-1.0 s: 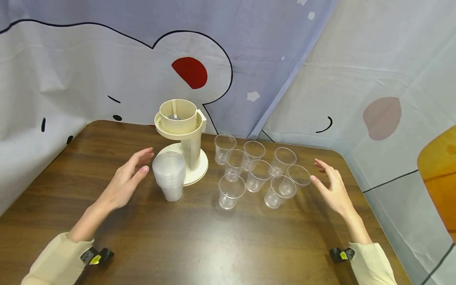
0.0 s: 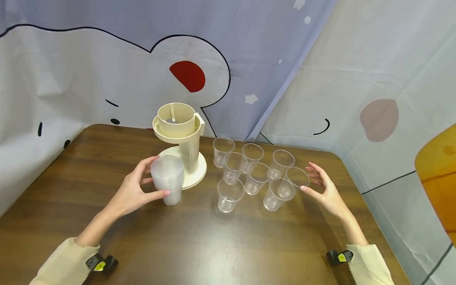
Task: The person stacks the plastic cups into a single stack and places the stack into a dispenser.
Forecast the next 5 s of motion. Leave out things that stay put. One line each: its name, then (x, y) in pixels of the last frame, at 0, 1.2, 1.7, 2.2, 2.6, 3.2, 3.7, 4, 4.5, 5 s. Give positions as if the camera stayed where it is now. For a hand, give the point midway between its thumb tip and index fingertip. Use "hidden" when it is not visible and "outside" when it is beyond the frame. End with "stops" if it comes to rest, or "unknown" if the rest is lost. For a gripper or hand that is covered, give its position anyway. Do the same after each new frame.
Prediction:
clear plastic cup: (293, 183) (293, 183) (293, 183) (293, 183) (293, 183) (296, 181) (301, 178) (303, 176) (305, 172) (306, 168)
right hand: (305, 174) (297, 177) (296, 178) (295, 178) (296, 180) (298, 178) (302, 175) (304, 172) (307, 168) (306, 163)

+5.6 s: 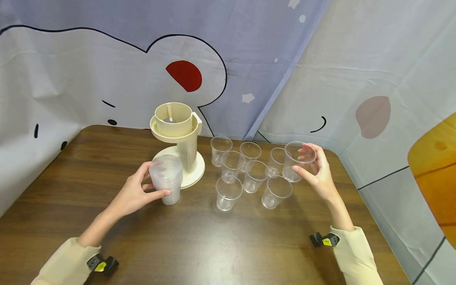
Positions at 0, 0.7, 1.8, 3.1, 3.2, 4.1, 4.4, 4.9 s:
clear plastic cup: (296, 161) (279, 155) (250, 152) (229, 148) (227, 148) (210, 146) (203, 146) (194, 144)
right hand: (297, 157) (279, 150) (252, 149) (232, 144) (230, 143) (213, 143) (207, 143) (198, 141)

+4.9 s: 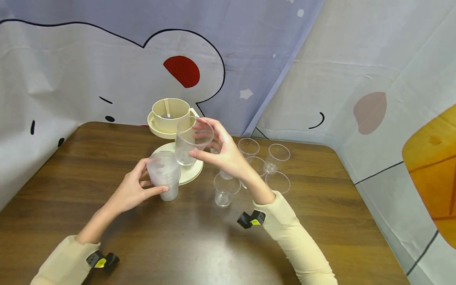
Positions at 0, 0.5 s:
clear plastic cup: (192, 140) (179, 140)
right hand: (196, 137) (183, 136)

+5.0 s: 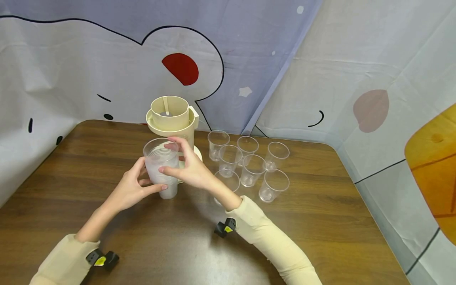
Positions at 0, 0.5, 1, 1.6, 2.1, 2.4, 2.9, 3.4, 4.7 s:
right hand: (166, 153) (166, 153) (166, 154) (164, 156) (164, 156) (164, 157) (165, 158) (176, 159) (216, 163)

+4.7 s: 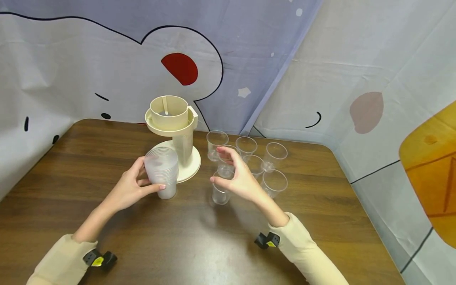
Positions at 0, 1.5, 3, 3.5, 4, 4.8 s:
clear plastic cup: (222, 191) (222, 191) (222, 191) (224, 188) (223, 188) (219, 182)
right hand: (215, 163) (234, 178) (227, 182) (226, 182) (225, 182) (221, 176)

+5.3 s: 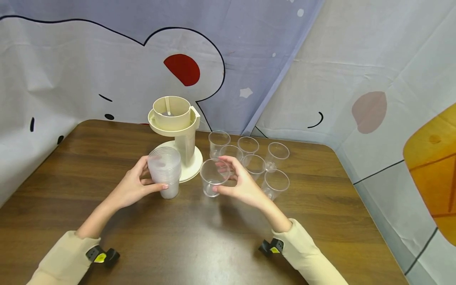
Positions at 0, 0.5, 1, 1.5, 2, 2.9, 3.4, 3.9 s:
clear plastic cup: (213, 177) (206, 172) (198, 166) (195, 161) (194, 156) (187, 149) (184, 145) (183, 143)
right hand: (217, 172) (208, 166) (200, 160) (198, 154) (197, 148) (189, 140) (186, 136) (186, 132)

